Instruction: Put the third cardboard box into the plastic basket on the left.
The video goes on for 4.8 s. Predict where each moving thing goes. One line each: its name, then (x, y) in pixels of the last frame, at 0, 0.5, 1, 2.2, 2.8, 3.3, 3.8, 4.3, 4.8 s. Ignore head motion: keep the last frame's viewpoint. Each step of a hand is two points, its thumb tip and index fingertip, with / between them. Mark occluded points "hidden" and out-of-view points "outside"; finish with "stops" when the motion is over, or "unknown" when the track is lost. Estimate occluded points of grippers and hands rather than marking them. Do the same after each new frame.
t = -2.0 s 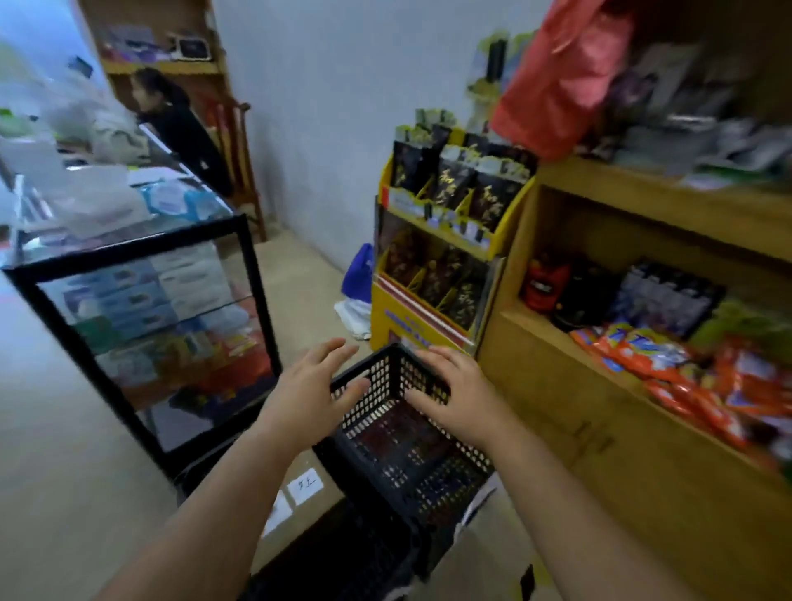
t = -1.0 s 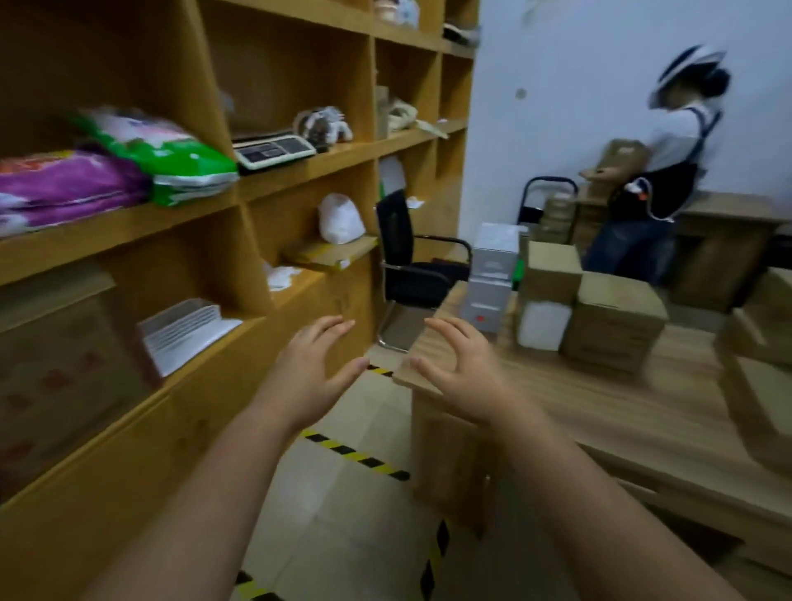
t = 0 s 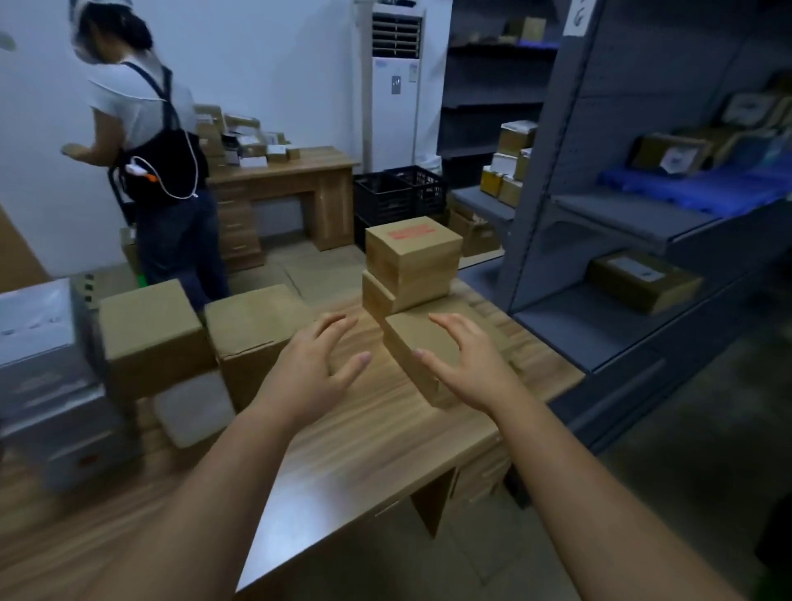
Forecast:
small cardboard box with red print and labels: (412, 258) (412, 258) (412, 258) (415, 236) (419, 251) (410, 253) (415, 253) (421, 243) (404, 247)
left hand: (369, 351)/(358, 310) (463, 278)/(445, 250) (424, 245)/(407, 227) (410, 239)/(382, 220) (418, 247)/(393, 236) (406, 253)/(385, 244) (447, 247)/(421, 243) (438, 254)/(412, 242) (402, 256)/(388, 245)
right hand: (417, 347)/(428, 312) (488, 277)/(490, 255) (454, 239)/(455, 225) (438, 211)/(437, 201) (448, 215)/(445, 219) (437, 238)/(435, 230) (440, 236)/(435, 230) (434, 235)/(427, 235) (436, 238)/(433, 237)

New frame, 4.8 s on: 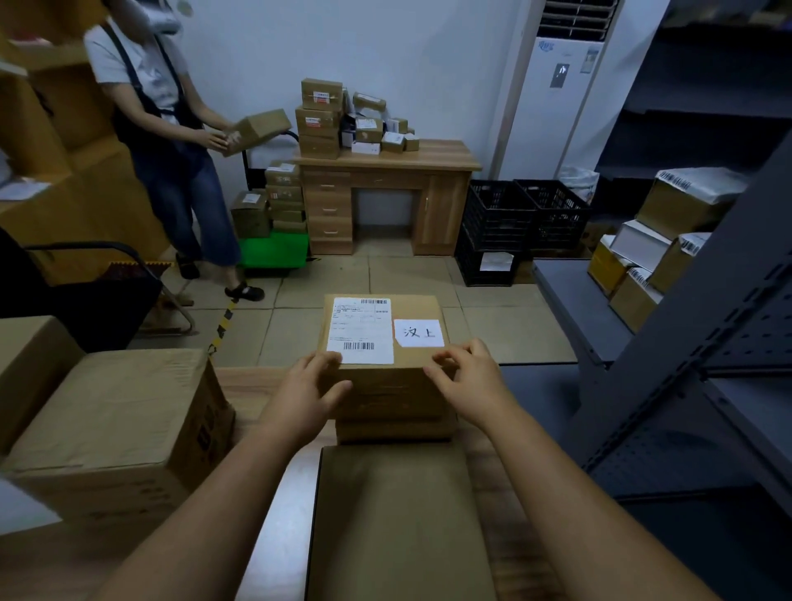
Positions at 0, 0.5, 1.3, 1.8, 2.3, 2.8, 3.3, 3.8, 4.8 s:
small cardboard box with red print and labels: (385, 351) (384, 355) (368, 233) (303, 220) outside hidden hidden hidden hidden
left hand: (349, 381)/(341, 351) (344, 384)/(321, 345) (312, 321)/(270, 254) (243, 323)/(185, 250) outside unknown
right hand: (427, 364)/(433, 353) (417, 387)/(431, 349) (407, 324)/(462, 246) (358, 318)/(418, 226) outside unknown

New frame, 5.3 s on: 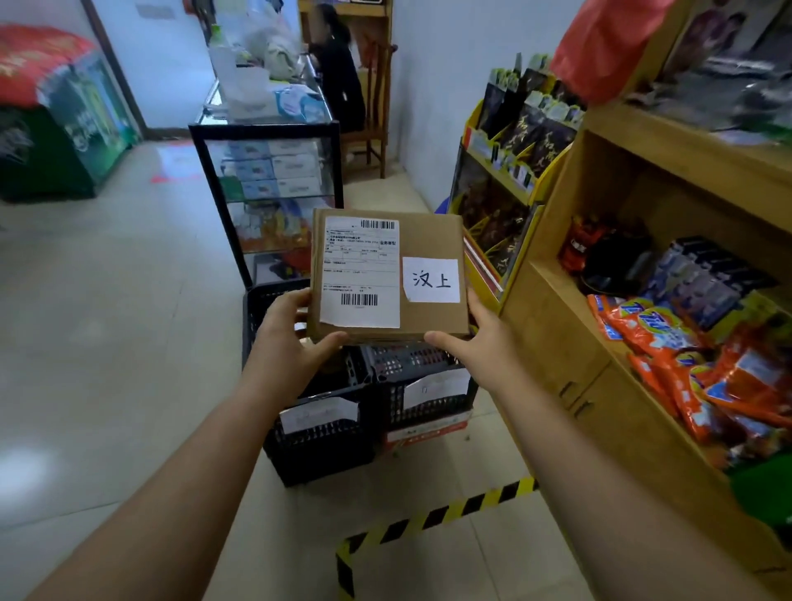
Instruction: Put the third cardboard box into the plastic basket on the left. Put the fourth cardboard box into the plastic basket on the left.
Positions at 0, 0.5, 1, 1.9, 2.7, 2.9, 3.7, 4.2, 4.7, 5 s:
small cardboard box with red print and labels: (389, 275) (310, 277) (275, 290) (306, 347) (310, 376) (311, 381) (312, 384) (308, 374) (304, 349) (304, 349)
left hand: (344, 334)/(318, 289) (279, 335)/(245, 300) (253, 328)/(233, 309) (291, 371)/(277, 357) (295, 398)/(284, 380) (295, 405)/(285, 382) (293, 409)/(284, 380) (296, 387)/(283, 373) (288, 280)/(281, 268) (320, 213)/(319, 198)
right hand: (424, 333)/(454, 278) (348, 321)/(362, 277) (306, 317)/(328, 288) (328, 361)/(334, 347) (328, 393)/(337, 365) (329, 398)/(338, 368) (331, 399)/(336, 370) (322, 388)/(332, 364) (310, 278)/(319, 264) (350, 214)/(369, 201)

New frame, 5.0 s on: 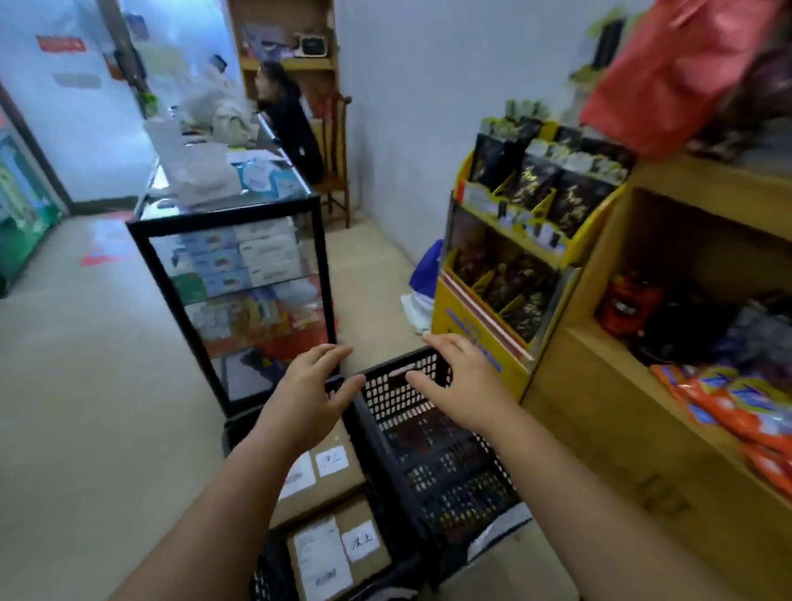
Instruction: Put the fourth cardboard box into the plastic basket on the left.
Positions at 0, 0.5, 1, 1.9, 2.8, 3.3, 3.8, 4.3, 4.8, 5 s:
left hand: (361, 375)/(350, 342) outside unknown
right hand: (408, 369)/(422, 333) outside unknown

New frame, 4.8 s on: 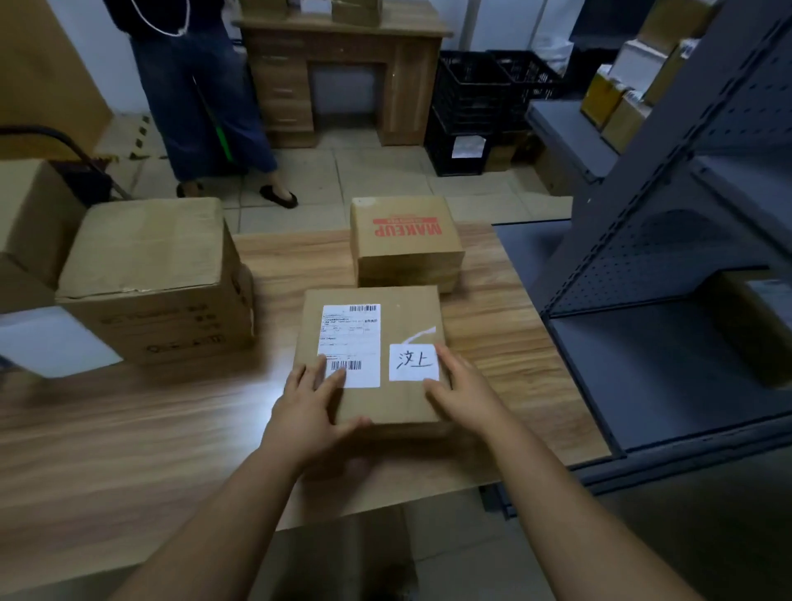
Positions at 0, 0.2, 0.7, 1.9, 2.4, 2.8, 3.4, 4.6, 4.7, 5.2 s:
flat square cardboard box with labels: (371, 356) (358, 352) (356, 349) (205, 33) (219, 3) outside hidden hidden hidden hidden
left hand: (373, 418)/(343, 363) (361, 410)/(331, 358) (317, 424)/(296, 370) (118, 238)/outside (132, 209)/outside (112, 193)/outside unknown
right hand: (424, 383)/(432, 341) (399, 396)/(415, 350) (394, 418)/(414, 358) (285, 230)/(395, 53) (300, 204)/(416, 29) (293, 168)/outside unknown

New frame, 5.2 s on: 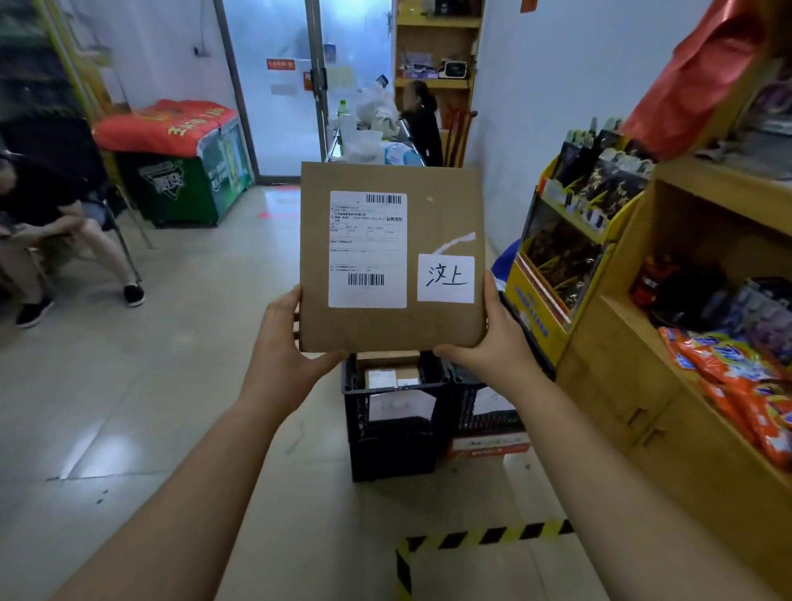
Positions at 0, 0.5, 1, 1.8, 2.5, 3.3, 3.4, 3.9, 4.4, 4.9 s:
flat square cardboard box with labels: (392, 258) (490, 257) (490, 250) (389, 270) (389, 302) (385, 315) (384, 316) (384, 315) (383, 315) (384, 309)
left hand: (348, 350)/(309, 284) (440, 331)/(413, 271) (457, 308)/(430, 263) (369, 304)/(347, 278) (373, 325)/(355, 309) (370, 339)/(360, 326) (369, 340)/(361, 327) (371, 340)/(357, 329) (375, 337)/(357, 327) (376, 323)/(361, 314)
right hand: (436, 346)/(492, 264) (519, 335)/(581, 269) (517, 302)/(556, 253) (415, 300)/(436, 270) (410, 325)/(428, 308) (402, 337)/(412, 320) (401, 338)/(413, 321) (402, 334)/(413, 318) (401, 335)/(413, 322) (399, 323)/(412, 312)

